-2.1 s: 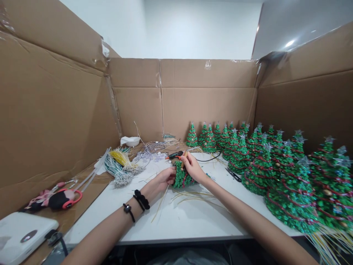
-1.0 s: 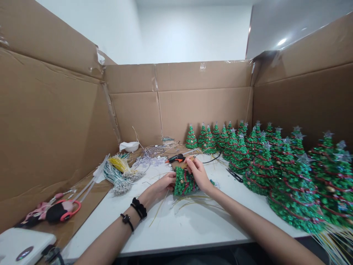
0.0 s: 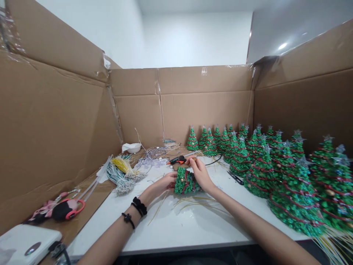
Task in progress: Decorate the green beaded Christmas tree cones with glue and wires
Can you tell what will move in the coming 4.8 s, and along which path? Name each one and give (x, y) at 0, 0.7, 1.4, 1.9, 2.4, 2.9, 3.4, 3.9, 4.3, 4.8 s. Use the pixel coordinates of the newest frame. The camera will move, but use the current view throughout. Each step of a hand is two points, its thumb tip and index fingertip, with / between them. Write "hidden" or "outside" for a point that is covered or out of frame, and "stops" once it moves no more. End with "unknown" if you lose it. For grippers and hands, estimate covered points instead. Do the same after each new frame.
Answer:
wooden-handled awl: (195, 159) (203, 162) (205, 162) (203, 164) (202, 163) (201, 163) (199, 170) (195, 171) (189, 175) (189, 176)
left hand: (182, 182)/(183, 179) (182, 172)/(180, 178) (181, 171)/(179, 179) (181, 173)/(182, 179) (181, 175)/(181, 180) (182, 178)/(181, 181) (182, 176)/(177, 181) (177, 174)/(173, 179) (174, 169)/(174, 174) (174, 163)/(179, 169)
right hand: (190, 159)/(187, 160) (194, 155)/(192, 158) (193, 157)/(187, 164) (190, 159)/(186, 168) (190, 158)/(186, 166) (188, 157)/(186, 165) (185, 163)/(184, 174) (188, 165)/(185, 164) (184, 172)/(180, 168) (182, 172)/(179, 169)

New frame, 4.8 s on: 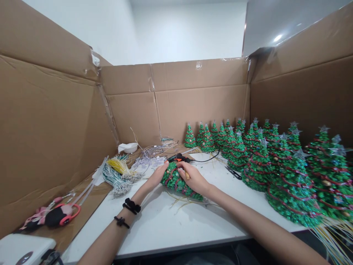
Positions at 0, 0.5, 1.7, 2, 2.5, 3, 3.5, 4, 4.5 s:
green beaded Christmas tree: (178, 181) (177, 179) (179, 182) (173, 178) (179, 172) stops
wooden-handled awl: (186, 174) (186, 177) (186, 154) (176, 166) (172, 198) (190, 165) (180, 180) (175, 196) (188, 167)
thin yellow and white wires: hidden hidden hidden hidden (183, 201) (173, 160) (168, 169) (165, 170) (170, 155)
left hand: (171, 162)/(176, 167) (170, 162)/(175, 163) (173, 163)/(174, 172) (174, 164)/(177, 168) (165, 164)/(170, 159) (167, 159)/(172, 161) (171, 161)/(172, 163) (165, 159)/(170, 165) (161, 154)/(167, 155)
right hand: (179, 171)/(176, 168) (178, 172)/(170, 169) (186, 160)/(183, 156) (182, 169)/(176, 168) (177, 201)/(175, 200) (179, 165)/(181, 169) (175, 185)/(174, 185) (178, 196)/(175, 196) (178, 165)/(179, 168)

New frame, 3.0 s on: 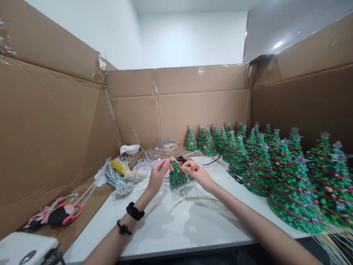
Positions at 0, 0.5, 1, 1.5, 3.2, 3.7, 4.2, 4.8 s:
wooden-handled awl: (192, 167) (182, 182) (177, 199) (191, 170) hidden (205, 151) (205, 155) (211, 155)
thin yellow and white wires: (176, 162) (170, 171) (167, 172) (172, 157) (176, 155) (181, 167) (185, 172) (192, 168)
left hand: (169, 161)/(174, 163) (173, 163)/(175, 165) (168, 161)/(172, 167) (163, 156)/(170, 157) (178, 157)/(181, 162) (187, 157)/(187, 165) (191, 164)/(193, 170) (194, 169)/(193, 174)
right hand: (182, 167)/(183, 171) (177, 187)/(176, 187) (180, 199)/(177, 199) (181, 167)/(181, 170) unknown

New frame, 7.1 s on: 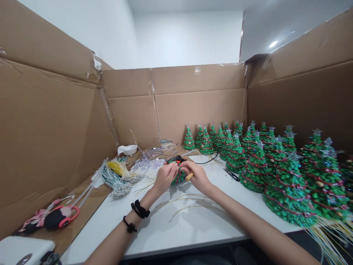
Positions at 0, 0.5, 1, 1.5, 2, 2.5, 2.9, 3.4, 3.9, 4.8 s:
wooden-handled awl: (189, 176) (189, 172) (189, 172) (188, 169) (186, 170) (186, 170) (192, 165) (197, 161) (190, 170) (189, 169)
thin yellow and white wires: (177, 166) (164, 173) (160, 179) (156, 185) hidden hidden hidden hidden hidden hidden
left hand: (177, 165)/(175, 177) (167, 174)/(167, 181) unknown
right hand: (183, 168)/(180, 169) (189, 175)/(187, 175) (188, 175)/(186, 176) (190, 172)/(189, 173) (191, 173)/(185, 167) (192, 172)/(182, 163) (198, 168)/(186, 162) (200, 163)/(190, 159) (195, 170)/(184, 167) (188, 172)/(188, 172)

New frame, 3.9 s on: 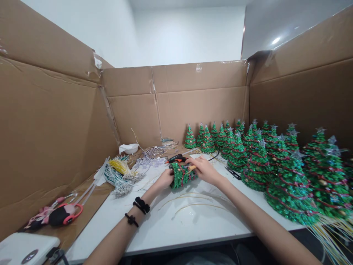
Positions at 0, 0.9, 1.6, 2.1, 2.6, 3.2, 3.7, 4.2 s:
wooden-handled awl: (192, 168) (190, 167) (190, 165) (186, 167) (187, 168) (187, 167) (204, 151) hidden
right hand: (196, 168)/(185, 165) (190, 170)/(190, 170) (191, 168)/(189, 168) (188, 168)/(187, 169) (190, 170)/(184, 169) (192, 171)/(182, 169) (198, 153)/(197, 158) (195, 152)/(192, 153)

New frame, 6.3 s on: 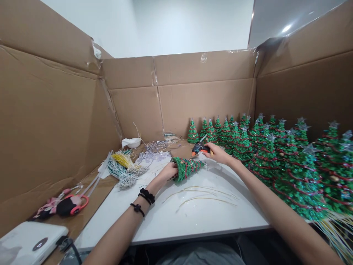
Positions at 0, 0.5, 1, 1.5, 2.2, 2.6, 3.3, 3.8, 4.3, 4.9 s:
wooden-handled awl: (211, 153) (210, 154) (211, 154) (211, 155) (211, 155) (211, 155) (212, 154) hidden hidden (201, 163)
black and orange glue gun: (199, 148) (197, 150) (197, 151) (196, 151) (196, 150) (196, 150) (197, 151) (177, 150) (177, 154) (177, 154)
right hand: (203, 153)/(202, 148) (203, 155)/(201, 149) (202, 155)/(201, 149) (201, 155)/(200, 150) (202, 155)/(199, 148) (202, 154)/(199, 148) (203, 154)/(200, 148) (178, 152)/(181, 154) (183, 149)/(182, 152) (190, 161)/(187, 158)

